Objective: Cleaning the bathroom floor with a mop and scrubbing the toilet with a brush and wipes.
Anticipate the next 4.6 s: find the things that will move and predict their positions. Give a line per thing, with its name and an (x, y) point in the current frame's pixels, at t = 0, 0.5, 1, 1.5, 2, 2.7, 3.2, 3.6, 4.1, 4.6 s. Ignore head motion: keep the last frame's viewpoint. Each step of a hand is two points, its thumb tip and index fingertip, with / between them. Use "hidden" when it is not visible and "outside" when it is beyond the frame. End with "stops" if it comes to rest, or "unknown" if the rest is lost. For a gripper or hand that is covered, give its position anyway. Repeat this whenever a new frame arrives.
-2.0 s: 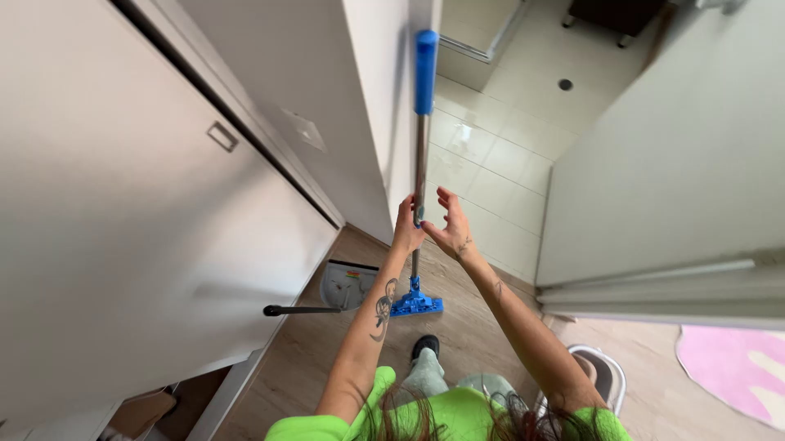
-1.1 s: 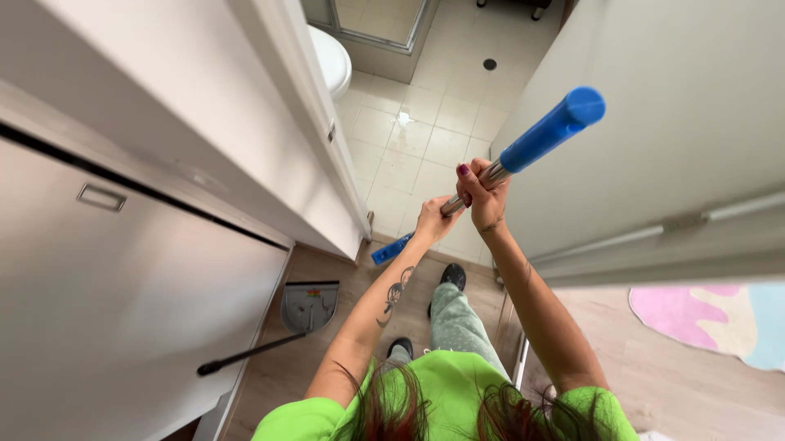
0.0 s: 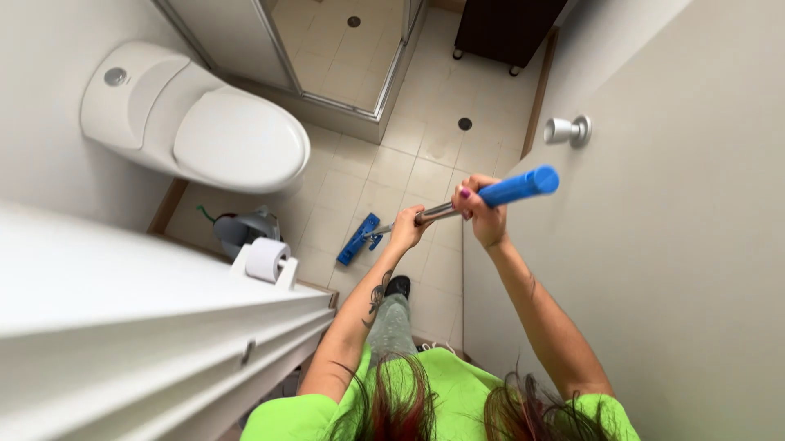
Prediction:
blue mop with metal pole: (435, 212) (437, 129) (471, 84) (516, 39) outside outside outside outside outside outside
left hand: (433, 221)/(424, 223) (441, 152)/(431, 150) (460, 119)/(455, 117) (503, 75)/(502, 69) (500, 18)/(499, 3) outside outside outside outside outside
right hand: (461, 187)/(471, 209) (456, 81)/(463, 103) (505, 18)/(512, 41) outside outside outside outside outside outside outside

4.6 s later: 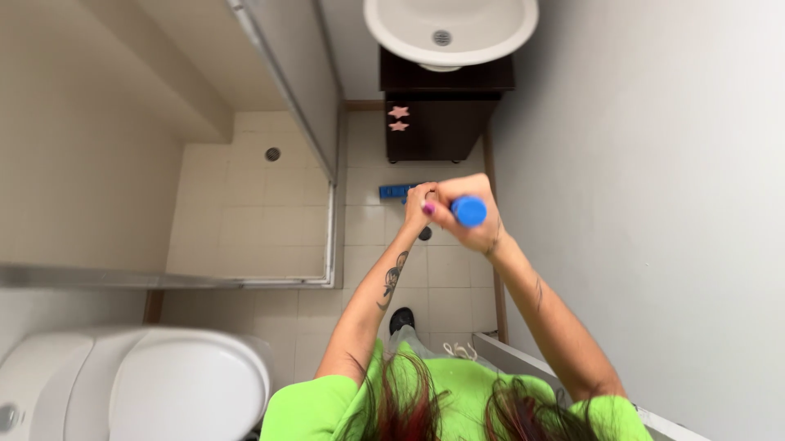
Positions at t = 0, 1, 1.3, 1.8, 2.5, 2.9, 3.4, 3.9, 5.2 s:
blue mop with metal pole: (437, 198) (465, 223) (475, 276) (517, 299) (535, 207) (546, 215) (557, 254) (555, 307) (407, 225)
left hand: (437, 193)/(438, 200) (459, 222)/(457, 227) (470, 259)/(461, 275) (499, 280)/(502, 270) (528, 199)/(524, 196) (516, 212)/(533, 205) (521, 263)/(534, 249) (524, 289)/(535, 297) (402, 221)/(407, 219)
right hand: (423, 204)/(450, 227) (485, 192)/(495, 229) (492, 252)/(506, 291) (565, 310)/(579, 344) (568, 214)/(579, 247) (599, 211)/(602, 247) (635, 237)/(646, 278) (622, 321)/(628, 365) (408, 216)/(432, 245)

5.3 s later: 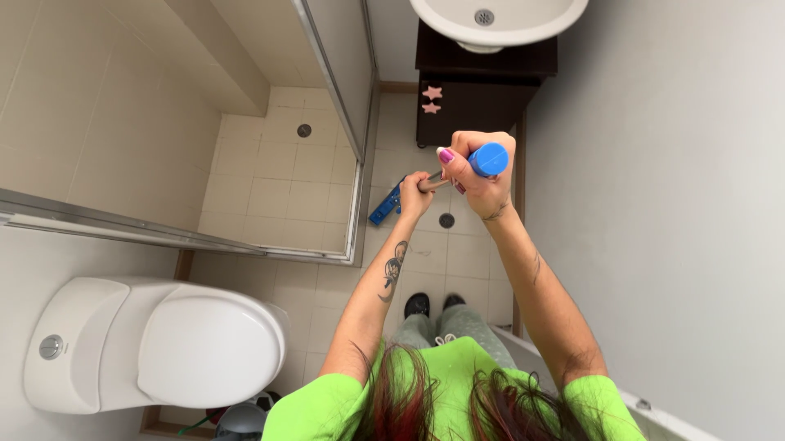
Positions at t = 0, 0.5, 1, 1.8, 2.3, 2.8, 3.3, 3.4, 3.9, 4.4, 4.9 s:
blue mop with metal pole: (434, 181) (440, 123) (441, 67) (435, 52) (430, 61) (429, 11) outside outside outside outside outside
left hand: (428, 189)/(433, 186) (437, 151)/(437, 144) (433, 108)/(436, 103) (425, 104)/(426, 101) (425, 106)/(430, 100) (424, 72)/(427, 69) (414, 22)/(415, 17) (413, 13)/(411, 7) outside outside (433, 10)/(425, 34)
right hand: (439, 150)/(461, 184) (448, 48)/(469, 80) outside outside outside outside outside outside outside outside outside

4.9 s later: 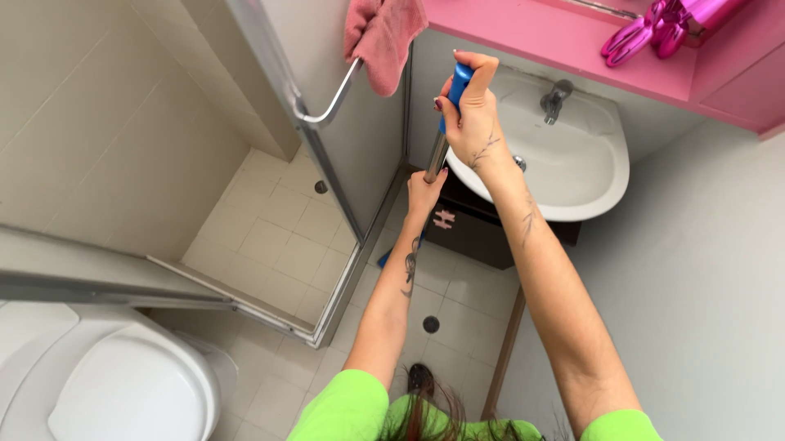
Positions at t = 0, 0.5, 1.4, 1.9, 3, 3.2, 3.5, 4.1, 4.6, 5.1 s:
blue mop with metal pole: (437, 158) (382, 241) (373, 303) (314, 371) (431, 419) (437, 404) (433, 390) (437, 417) (489, 410) (520, 406)
left hand: (445, 172)/(431, 190) (404, 239)/(391, 259) (412, 290)/(410, 265) (366, 346)/(353, 345) (442, 366)/(436, 365) (455, 353)/(447, 359) (454, 354)/(446, 360) (456, 380)/(447, 372) (493, 361)/(484, 360) (502, 362)/(512, 370)
right hand: (448, 103)/(462, 53) (357, 207)/(361, 165) (335, 339)/(350, 349) (237, 432)/(271, 430) outside outside outside outside outside outside

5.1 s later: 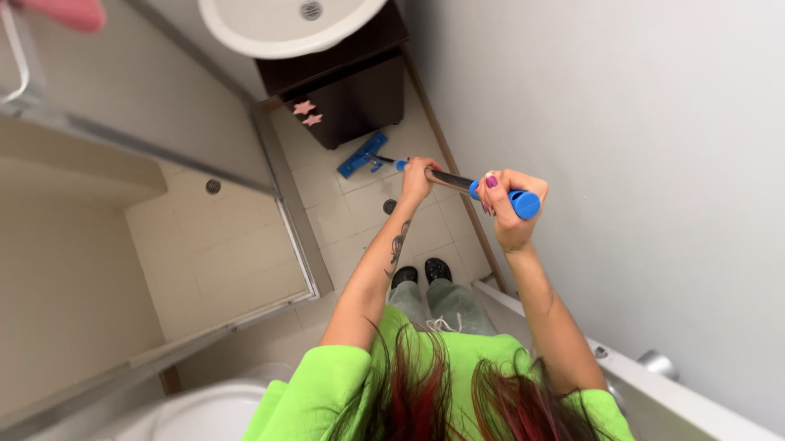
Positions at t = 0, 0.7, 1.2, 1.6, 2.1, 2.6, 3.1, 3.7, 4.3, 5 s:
blue mop with metal pole: (444, 179) (484, 204) (469, 81) outside outside outside outside outside outside (466, 78)
left hand: (432, 173)/(442, 171) (475, 206)/(484, 200) (470, 110)/(465, 108) (462, 8)/(443, 27) outside outside outside outside/(459, 11) (466, 37)/(456, 43) (466, 100)/(451, 105)
right hand: (488, 173)/(497, 213) (544, 197)/(549, 224) outside outside outside outside outside outside outside (493, 16)/(509, 65)

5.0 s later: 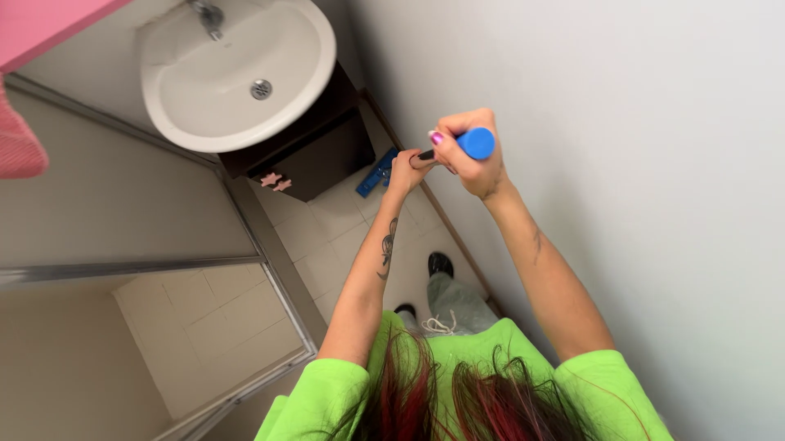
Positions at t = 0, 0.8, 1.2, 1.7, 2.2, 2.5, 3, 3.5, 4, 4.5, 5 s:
blue mop with metal pole: (424, 157) (469, 304) (517, 394) (471, 381) (419, 318) (452, 345) (457, 391) (406, 393) (485, 412) outside outside
left hand: (433, 161)/(418, 167) (470, 280)/(463, 279) (502, 345)/(498, 345) (471, 318)/(461, 327) (430, 281)/(419, 278) (458, 306)/(447, 305) (461, 337)/(453, 345) (403, 332)/(394, 343) (469, 356)/(471, 362) (412, 413)/(411, 420) outside
right hand: (432, 130)/(457, 170) (500, 355)/(523, 395) outside outside (444, 417)/(461, 433) (492, 431)/outside outside outside outside outside outside

